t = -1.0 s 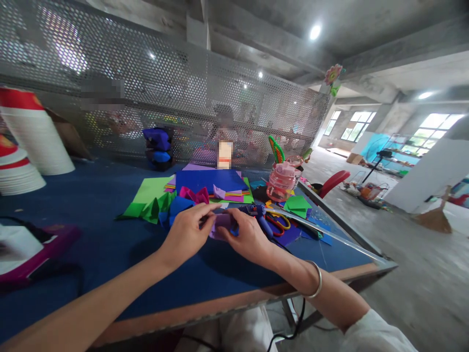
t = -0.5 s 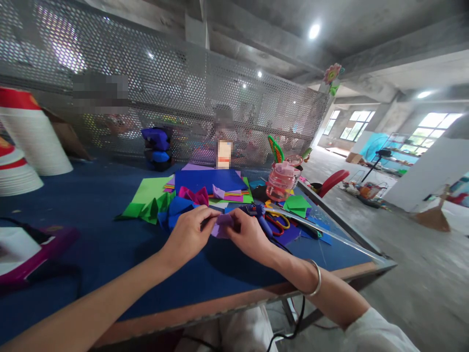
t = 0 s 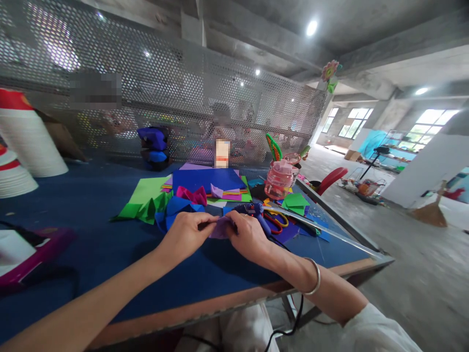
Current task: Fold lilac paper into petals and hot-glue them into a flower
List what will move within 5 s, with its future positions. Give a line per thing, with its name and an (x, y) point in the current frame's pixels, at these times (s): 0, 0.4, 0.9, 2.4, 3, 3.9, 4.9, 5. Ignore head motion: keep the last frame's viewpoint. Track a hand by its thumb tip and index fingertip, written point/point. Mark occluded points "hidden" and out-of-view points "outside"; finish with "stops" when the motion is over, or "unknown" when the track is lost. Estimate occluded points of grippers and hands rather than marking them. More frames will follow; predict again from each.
folded lilac paper petal: (221, 228) (221, 230) (220, 222) (217, 231) (216, 233) (212, 222) (207, 217) (208, 217)
blue hot glue gun: (255, 209) (255, 209) (255, 209) (255, 209) (255, 209) (254, 211) (241, 214) (242, 215)
left hand: (214, 223)/(222, 223) (218, 224)/(220, 228) (212, 220)/(210, 225) (212, 228)/(220, 229) (213, 228)/(221, 233) (215, 221)/(216, 225) (206, 216)/(209, 220) (205, 217)/(208, 223)
right hand: (229, 226)/(223, 221) (229, 228)/(223, 222) (220, 226)/(220, 213) (224, 224)/(222, 222) (221, 226)/(225, 230) (260, 233)/(262, 238) (237, 220)/(241, 221) (237, 222)/(243, 226)

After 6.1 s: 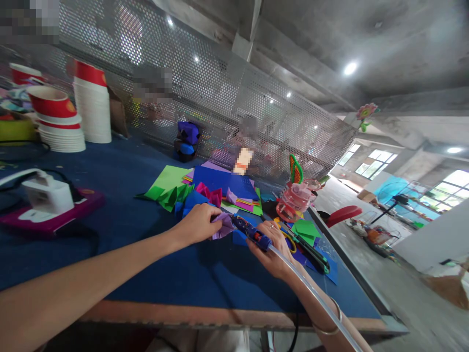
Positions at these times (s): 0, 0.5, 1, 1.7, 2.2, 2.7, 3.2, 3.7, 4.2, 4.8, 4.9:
folded lilac paper petal: (223, 225) (223, 223) (222, 222) (223, 222) (224, 221) (225, 223) (226, 226) (231, 227) (231, 227) (231, 233) (231, 233)
blue hot glue gun: (252, 233) (253, 232) (256, 232) (256, 232) (264, 224) (266, 224) (275, 223) stops
left hand: (222, 223)/(226, 227) (221, 221)/(223, 227) (224, 219)/(224, 226) (224, 219)/(223, 226) (223, 218)/(222, 224) (224, 220)/(220, 228) (233, 225)/(231, 230) (235, 220)/(236, 218) (236, 220)/(237, 220) (235, 223)/(235, 228) (235, 224)/(235, 229)
right hand: (249, 240)/(257, 245) (250, 239)/(258, 246) (252, 239)/(258, 245) (251, 239)/(258, 245) (256, 228)/(262, 235) (268, 244)/(276, 251) (237, 225)/(237, 218) (243, 228)/(239, 218) (242, 228)/(235, 219) (242, 228)/(237, 230) (240, 228)/(238, 229)

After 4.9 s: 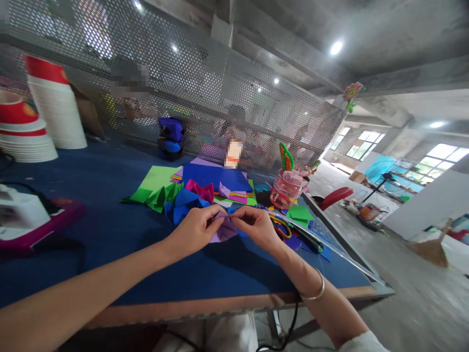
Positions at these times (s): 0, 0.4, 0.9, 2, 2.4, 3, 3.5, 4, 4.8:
left hand: (226, 217)/(228, 222) (225, 219)/(228, 223) (226, 221)/(229, 223) (225, 221)/(226, 222) (227, 222)/(226, 225) (226, 222)/(227, 226) (222, 224)/(224, 226) (220, 221)/(221, 225) (223, 227)/(229, 214)

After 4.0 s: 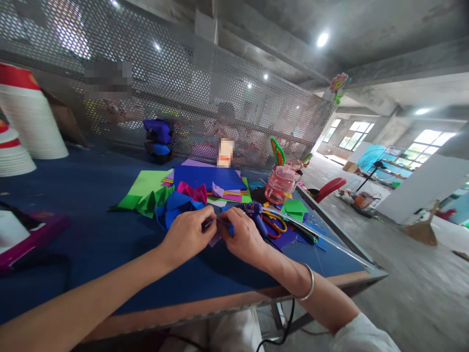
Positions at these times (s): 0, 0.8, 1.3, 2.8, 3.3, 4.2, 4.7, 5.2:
folded lilac paper petal: (216, 232) (216, 222) (216, 228) (213, 221) (212, 221) (211, 226) stops
blue hot glue gun: (254, 210) (254, 210) (254, 210) (254, 212) (256, 202) (243, 227) stops
left hand: (212, 221)/(214, 225) (216, 227)/(222, 214) (216, 221)/(223, 222) (216, 217)/(214, 219) (215, 218)/(214, 220) (212, 224)/(212, 228) stops
right hand: (221, 226)/(217, 224) (227, 223)/(221, 218) (224, 222)/(223, 220) (253, 224)/(259, 221) (249, 212)/(250, 215) (241, 234)/(246, 236) stops

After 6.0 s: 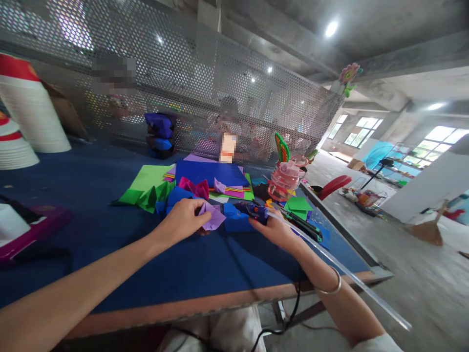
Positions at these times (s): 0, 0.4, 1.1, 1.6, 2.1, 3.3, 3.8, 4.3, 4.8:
folded lilac paper petal: (213, 217) (213, 217) (215, 219) (213, 218) (217, 227) (217, 233) (216, 233) (214, 227) (212, 215)
left hand: (213, 215)/(213, 217) (214, 215)/(214, 218) (217, 216)/(216, 219) (215, 215)/(217, 217) (219, 218)/(225, 222) (215, 224)/(221, 229) (215, 228)/(221, 229) (213, 221)/(216, 223) (209, 208)/(210, 208)
right hand: (250, 219)/(255, 222) (249, 222)/(259, 223) (235, 226)/(231, 217) (227, 218)/(216, 213) (225, 214)/(225, 218) (226, 226)/(220, 225) (225, 228)/(220, 226) (229, 216)/(221, 210) (222, 219)/(219, 233)

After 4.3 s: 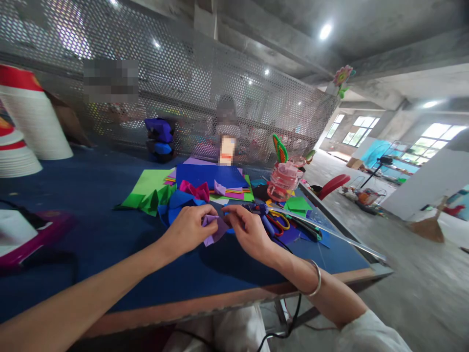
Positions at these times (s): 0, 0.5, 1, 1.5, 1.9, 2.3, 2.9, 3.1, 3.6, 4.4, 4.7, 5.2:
folded lilac paper petal: (215, 229) (213, 217) (219, 223) (221, 220) (217, 215) (217, 188) (221, 186) stops
left hand: (214, 222)/(217, 224) (210, 210)/(211, 210) (219, 221)/(224, 214) (222, 218)/(228, 210) (219, 212)/(222, 204) (216, 182)/(218, 181) (214, 176)/(216, 180) (202, 185)/(202, 186) (216, 218)/(211, 221) (222, 234)/(222, 235) (225, 241)/(222, 242) (228, 245)/(220, 250)
right hand: (230, 217)/(221, 211) (223, 220)/(220, 234) (227, 226)/(233, 235) (229, 223)/(233, 233) (228, 217)/(231, 232) (220, 238)/(218, 243) (222, 241)/(211, 240) (219, 244)/(210, 248) (221, 238)/(222, 244) (220, 239)/(221, 237) (219, 240)/(225, 238) (217, 242)/(223, 237)

